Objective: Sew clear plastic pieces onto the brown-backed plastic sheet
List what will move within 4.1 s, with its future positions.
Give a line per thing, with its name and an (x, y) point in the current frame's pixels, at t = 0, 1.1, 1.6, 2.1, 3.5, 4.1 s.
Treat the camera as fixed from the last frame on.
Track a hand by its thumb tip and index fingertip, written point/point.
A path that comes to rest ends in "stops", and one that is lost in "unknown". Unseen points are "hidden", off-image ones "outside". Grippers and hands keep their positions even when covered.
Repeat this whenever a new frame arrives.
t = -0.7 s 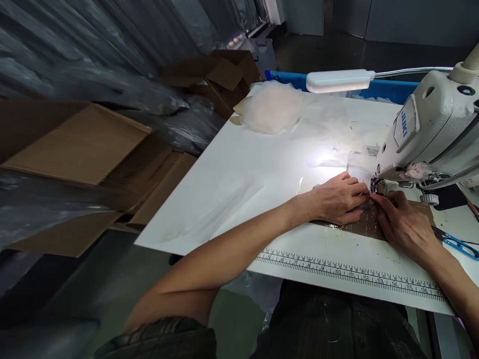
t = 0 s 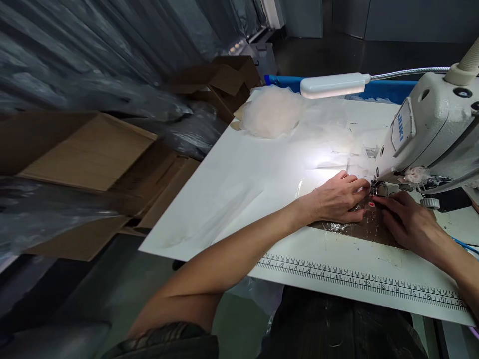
translucent plastic piece: (213, 214) (213, 214) (201, 226) (252, 309) (349, 226) (342, 211)
translucent plastic piece: (362, 192) (352, 174) hidden hidden hidden hidden
left hand: (366, 209)/(366, 193) (358, 180)/(369, 170) (243, 177)/(242, 171) (292, 219)/(288, 211) (336, 195)/(336, 191) (323, 187)/(329, 181)
right hand: (383, 209)/(372, 198) (400, 207)/(395, 204) (386, 222)/(382, 202) unknown

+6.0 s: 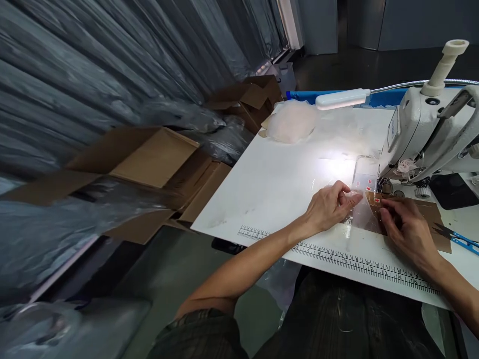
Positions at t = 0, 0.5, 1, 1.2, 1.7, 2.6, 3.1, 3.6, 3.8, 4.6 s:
translucent plastic piece: (361, 211) (357, 208) (364, 200) (357, 221) (357, 220) (352, 207) (355, 206) (360, 205) (362, 207) (353, 213)
left hand: (363, 196)/(349, 199) (355, 198)/(351, 204) (359, 215)/(364, 180) (368, 240)/(368, 218) (367, 223)/(362, 215) (360, 213)/(359, 199) (355, 202)/(354, 193) (365, 216)/(361, 217) (356, 219)/(354, 222) (345, 219)/(352, 218)
right hand: (381, 211)/(374, 204) (385, 204)/(374, 202) (371, 223)/(365, 226) (368, 237)/(359, 239) (370, 224)/(365, 220) (364, 215)/(367, 218) (367, 209)/(370, 214) (374, 214)/(378, 217) (377, 209)/(382, 214) (393, 223)/(391, 219)

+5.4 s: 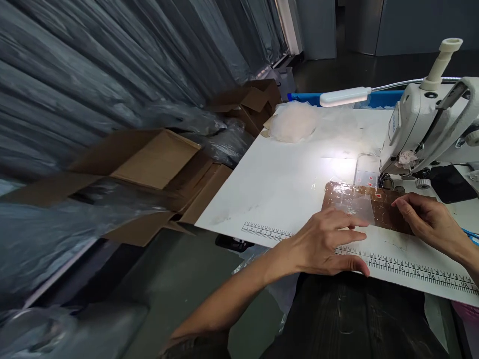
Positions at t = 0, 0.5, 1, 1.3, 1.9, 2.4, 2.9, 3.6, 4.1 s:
translucent plastic piece: (356, 207) (368, 210) (363, 208) (359, 199) (357, 199) (361, 203) (358, 205) (361, 207) (370, 209)
left hand: (367, 253)/(362, 232) (370, 203)/(363, 203) (366, 186)/(365, 182) (382, 220)/(373, 214) (376, 224)/(374, 226) (358, 208)/(354, 203) (354, 191)/(348, 190) (343, 185)/(344, 179) (371, 208)/(371, 213)
right hand: (395, 202)/(393, 212) (381, 216)/(378, 207) (391, 209)/(389, 214) (404, 194)/(391, 198) (412, 230)/(409, 243) (388, 209)/(373, 204) (383, 205)/(373, 200) (396, 199)/(396, 198) (403, 199)/(394, 202)

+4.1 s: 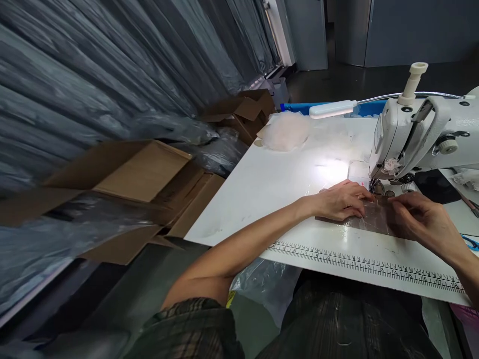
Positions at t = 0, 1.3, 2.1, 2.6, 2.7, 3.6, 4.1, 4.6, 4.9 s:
translucent plastic piece: (363, 214) (341, 208) (351, 210) (353, 212) (351, 211) (347, 206) (352, 213) (343, 209) (334, 207)
left hand: (364, 213)/(364, 218) (347, 160)/(351, 160) (355, 185)/(356, 185) (338, 232)/(343, 224) (340, 225)/(343, 225) (355, 243)/(348, 242) (343, 193)/(339, 193) (339, 187)/(342, 189) (332, 189)/(337, 181)
right hand: (392, 204)/(385, 207) (365, 221)/(354, 216) (375, 213)/(359, 207) (379, 214)/(365, 207) (374, 224)/(358, 219) (376, 224)/(359, 220) (381, 216)/(366, 217) (368, 210)/(355, 199) (322, 198)/(317, 188)

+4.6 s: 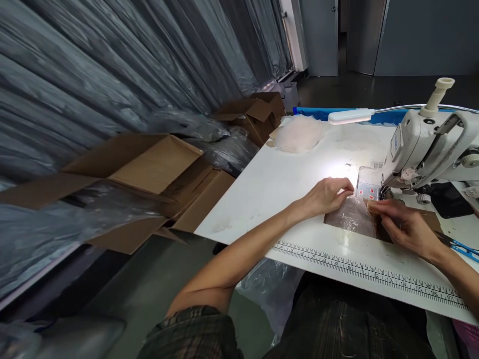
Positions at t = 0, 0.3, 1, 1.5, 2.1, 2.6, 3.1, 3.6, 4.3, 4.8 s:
translucent plastic piece: (353, 214) (345, 212) (339, 199) (329, 201) (357, 214) (365, 216) (360, 213) (366, 217) stops
left hand: (350, 192)/(353, 194) (345, 194)/(349, 187) (339, 176)/(333, 179) (332, 184)/(335, 171) (363, 190)/(357, 193) (357, 230)/(355, 222) (364, 200)/(363, 198) (366, 231)/(364, 229) stops
right hand: (379, 218)/(366, 205) (335, 202)/(328, 192) (340, 185)/(343, 176) (322, 205)/(322, 199) (361, 247)/(356, 247) (392, 216)/(376, 209) (379, 231)/(362, 220) (386, 247)/(374, 251) (385, 217)/(371, 207) (386, 219)/(370, 211)

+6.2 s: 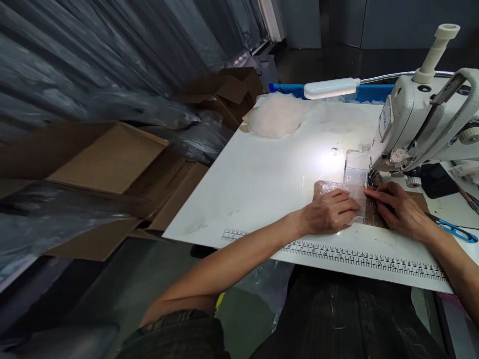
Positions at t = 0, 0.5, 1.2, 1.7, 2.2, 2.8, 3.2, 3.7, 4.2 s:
left hand: (356, 216)/(354, 216) (357, 214)/(354, 215) (356, 212)/(352, 215) (358, 217)/(354, 216) (358, 218)/(354, 218) (362, 232)/(356, 216) (360, 200)/(360, 191) (363, 194)/(365, 183) (364, 195)/(366, 181)
right hand: (378, 202)/(360, 192) (379, 203)/(361, 197) (380, 200)/(363, 192) (376, 201)/(361, 195) (385, 203)/(366, 199) (377, 210)/(359, 207) (377, 210)/(359, 207) (377, 207)/(361, 199) (376, 206)/(362, 198)

